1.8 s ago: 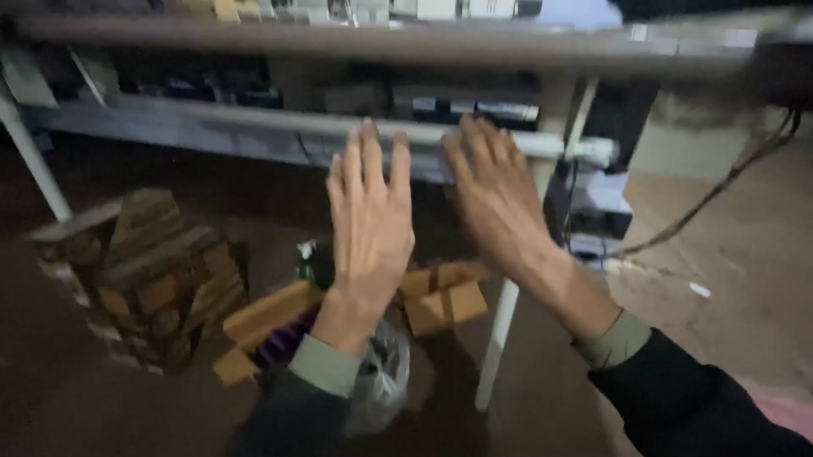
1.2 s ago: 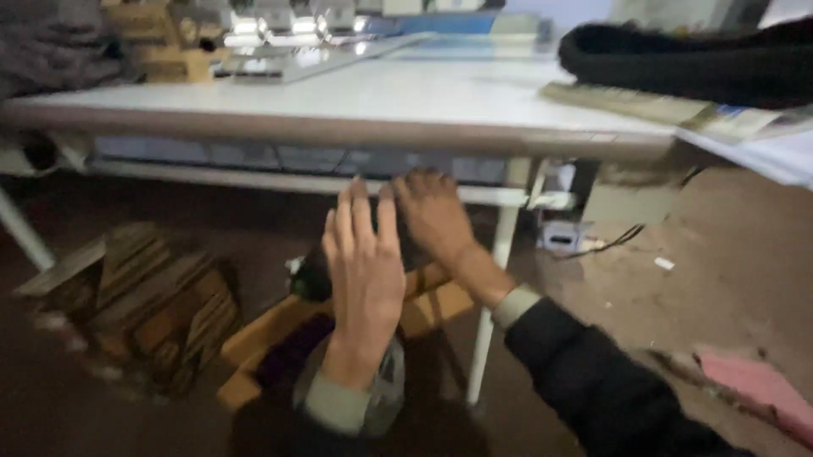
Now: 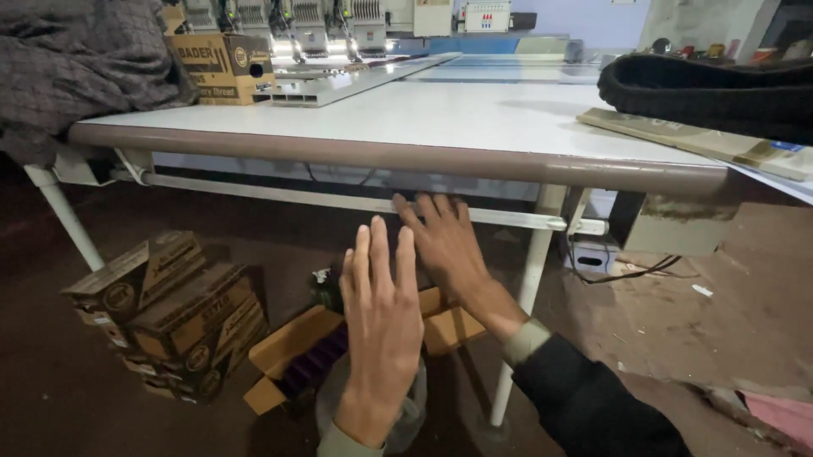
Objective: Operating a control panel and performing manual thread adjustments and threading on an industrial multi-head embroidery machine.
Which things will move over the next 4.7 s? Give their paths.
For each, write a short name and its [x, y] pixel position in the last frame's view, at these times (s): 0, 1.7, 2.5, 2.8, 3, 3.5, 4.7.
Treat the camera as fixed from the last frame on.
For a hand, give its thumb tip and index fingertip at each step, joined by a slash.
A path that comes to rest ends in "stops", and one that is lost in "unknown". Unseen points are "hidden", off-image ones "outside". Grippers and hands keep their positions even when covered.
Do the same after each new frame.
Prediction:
left hand: [390, 285]/[405, 231] [530, 139]/[509, 117] outside outside outside outside [746, 54]/[761, 1]
right hand: [418, 233]/[402, 196] [500, 238]/[500, 210] outside outside outside outside [756, 111]/[778, 64]

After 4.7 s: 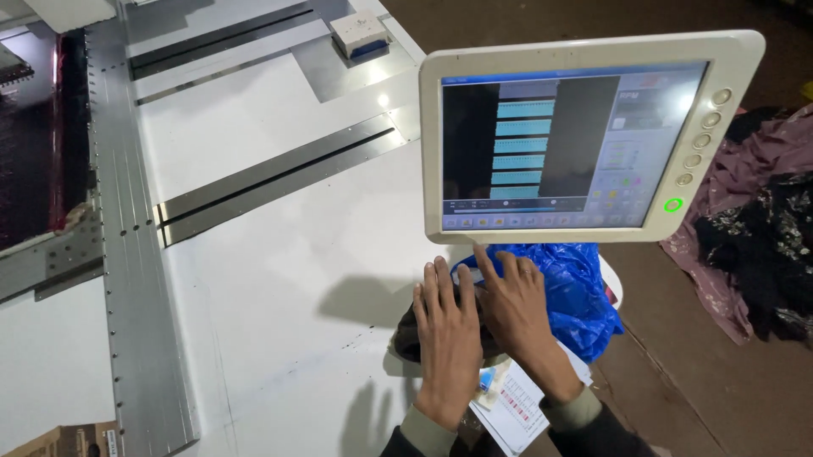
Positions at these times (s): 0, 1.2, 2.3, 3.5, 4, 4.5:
left hand: [466, 310]/[463, 265] [423, 354]/[411, 318] outside unknown
right hand: [477, 286]/[479, 246] [448, 350]/[440, 303] outside outside unknown

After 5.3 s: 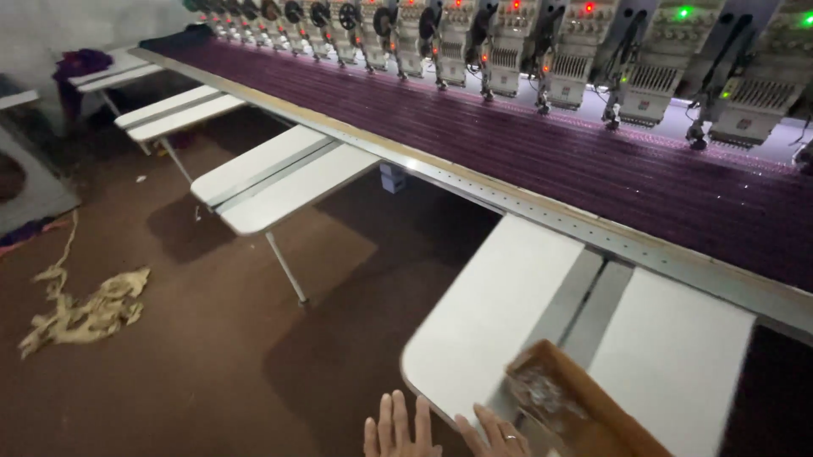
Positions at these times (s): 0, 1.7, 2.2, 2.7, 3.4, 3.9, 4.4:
left hand: [431, 449]/[422, 400] [219, 178]/[220, 177] [176, 191]/[175, 181] [139, 211]/[142, 207] [154, 258]/[163, 243] [173, 254]/[176, 250] [139, 206]/[141, 199]
right hand: [467, 445]/[460, 415] [239, 207]/[248, 201] unknown

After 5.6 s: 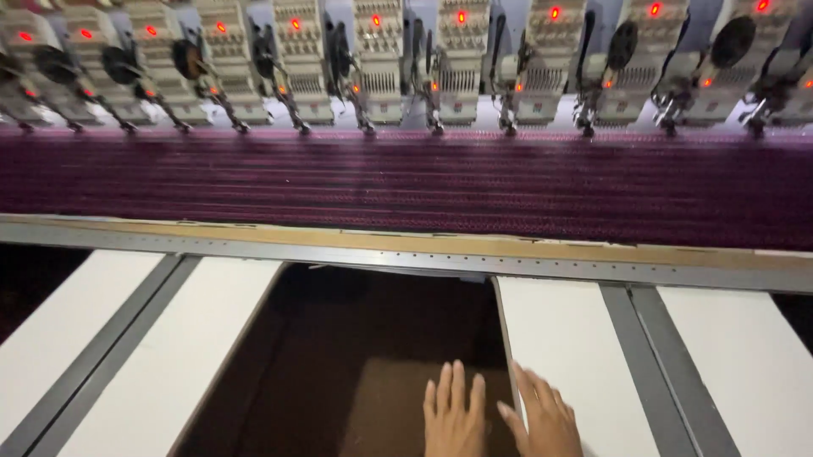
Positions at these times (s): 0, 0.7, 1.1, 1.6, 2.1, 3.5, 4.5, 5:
left hand: [484, 415]/[478, 370] [417, 233]/[414, 202] [416, 203]/[415, 176] [428, 174]/[433, 151] [430, 170]/[436, 152] [429, 178]/[435, 161] [428, 190]/[433, 174] [419, 203]/[426, 184]
right hand: [501, 400]/[514, 358] [441, 228]/[456, 203] [437, 199]/[447, 178] [447, 169]/[455, 154] [448, 169]/[455, 155] [445, 171]/[450, 157] [444, 182]/[448, 169] [436, 195]/[443, 179]

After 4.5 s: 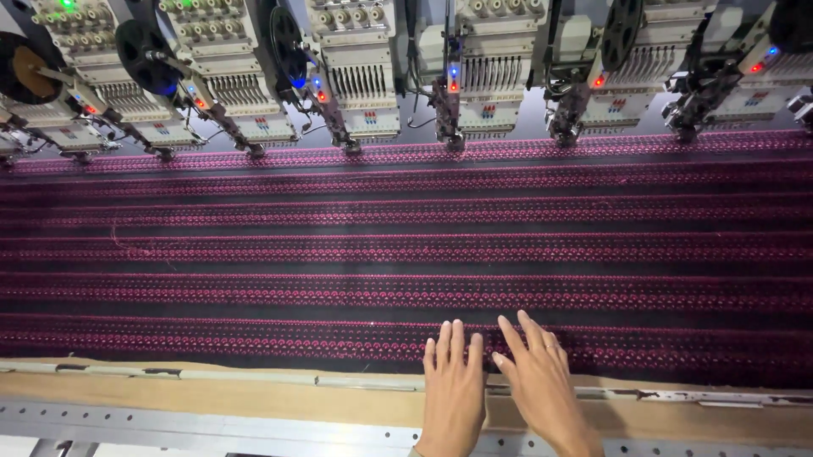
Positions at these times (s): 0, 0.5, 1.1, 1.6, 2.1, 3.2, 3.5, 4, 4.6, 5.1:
left hand: [469, 373]/[476, 336] [453, 395]/[464, 358] [483, 421]/[482, 391] [508, 429]/[511, 396] [525, 422]/[524, 392] [500, 346]/[494, 314] [497, 282]/[493, 253] [474, 209]/[469, 191] [469, 171]/[464, 158] [470, 174]/[466, 162]
right hand: [499, 357]/[503, 319] [487, 384]/[494, 344] [499, 425]/[509, 382] [532, 438]/[540, 393] [548, 429]/[553, 384] [513, 356]/[519, 319] [505, 283]/[512, 252] [476, 212]/[477, 191] [473, 170]/[476, 158] [473, 174]/[475, 162]

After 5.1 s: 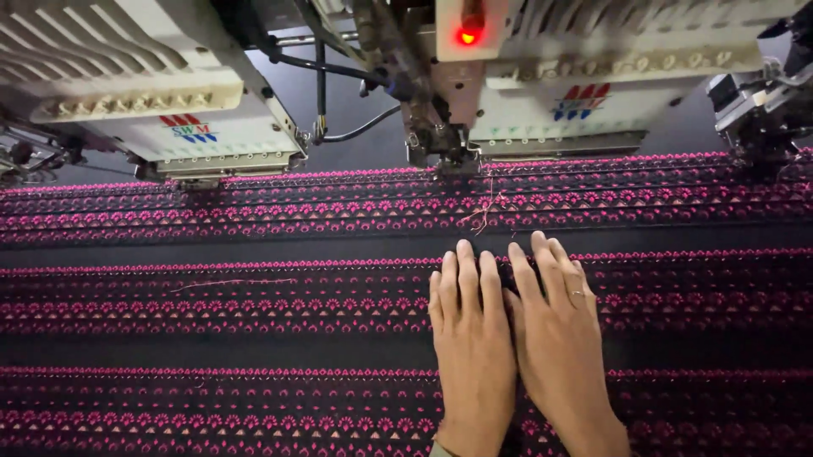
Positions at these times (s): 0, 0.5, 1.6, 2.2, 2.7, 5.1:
left hand: [499, 294]/[486, 254] [500, 296]/[488, 255] [500, 297]/[488, 255] [500, 296]/[486, 254] [502, 296]/[488, 256] outside
right hand: [508, 292]/[512, 248] [509, 292]/[512, 248] [508, 291]/[511, 248] [507, 291]/[510, 248] [507, 291]/[512, 248] outside

